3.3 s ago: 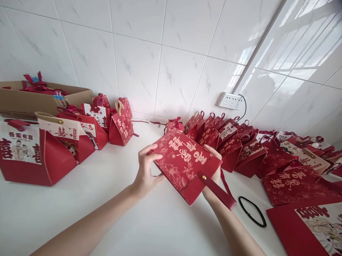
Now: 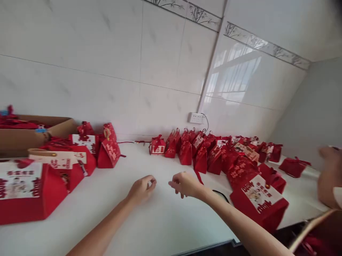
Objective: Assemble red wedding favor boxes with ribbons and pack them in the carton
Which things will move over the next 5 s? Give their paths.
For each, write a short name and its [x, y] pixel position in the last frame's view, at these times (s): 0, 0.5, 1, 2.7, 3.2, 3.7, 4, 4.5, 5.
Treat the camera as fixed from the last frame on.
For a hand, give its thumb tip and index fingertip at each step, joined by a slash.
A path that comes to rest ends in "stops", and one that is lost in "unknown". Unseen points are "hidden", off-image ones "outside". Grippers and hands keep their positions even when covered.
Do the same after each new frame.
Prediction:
red floral favor box with gold strap: [108, 152] [110, 151] [144, 161] [162, 180] stops
short dark red ribbon: [123, 156] [123, 156] [123, 156] hidden [193, 146] [154, 200] [154, 195] [129, 164] [126, 163]
left hand: [155, 183]/[154, 187] [117, 153]/[110, 147] [138, 154]/[136, 155] [139, 167]/[154, 176] [148, 165]/[149, 170] [150, 177]/[153, 177] [149, 170]/[144, 177] [120, 158]/[117, 166] [129, 172]/[129, 169]
right hand: [171, 185]/[176, 192] [155, 174]/[155, 182] [167, 162]/[164, 168] unknown

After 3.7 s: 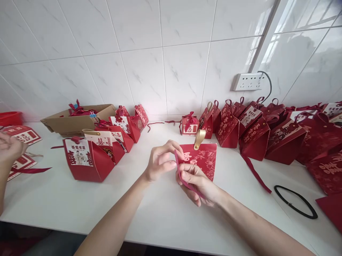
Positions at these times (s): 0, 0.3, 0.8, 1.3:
short dark red ribbon: [186, 182] [186, 177] [160, 142] [158, 141]
left hand: [178, 161]/[183, 160] [176, 152]/[172, 159] [149, 136]/[148, 144] [160, 150]/[160, 147]
right hand: [179, 171]/[181, 180] [190, 175]/[180, 183] [187, 220]/[168, 215] [184, 221]/[163, 216]

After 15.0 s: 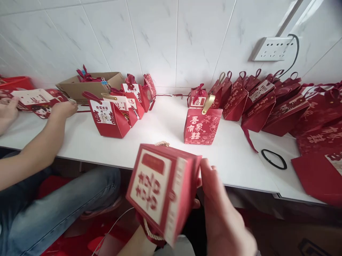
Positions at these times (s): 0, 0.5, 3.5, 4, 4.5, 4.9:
red favor box with ribbon bow and rope handles: hidden [126, 158] [59, 129] [71, 124] [78, 121] [78, 121]
right hand: [201, 239]/[210, 172] [245, 214]/[226, 158] [205, 169]/[202, 167] [209, 165]/[204, 169] [216, 147]/[212, 152] [206, 106]/[204, 107]

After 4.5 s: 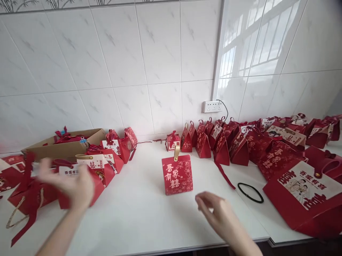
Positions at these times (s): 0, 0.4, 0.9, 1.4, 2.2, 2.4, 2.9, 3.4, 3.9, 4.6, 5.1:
right hand: [196, 196]/[195, 202] [178, 155]/[178, 154] [178, 164]/[180, 168] [188, 156]/[183, 151] [212, 146]/[181, 157] [214, 148]/[177, 159] [216, 148]/[178, 163] [212, 163]/[183, 162] [194, 169]/[189, 176] [190, 156]/[189, 166] [175, 172]/[176, 157]

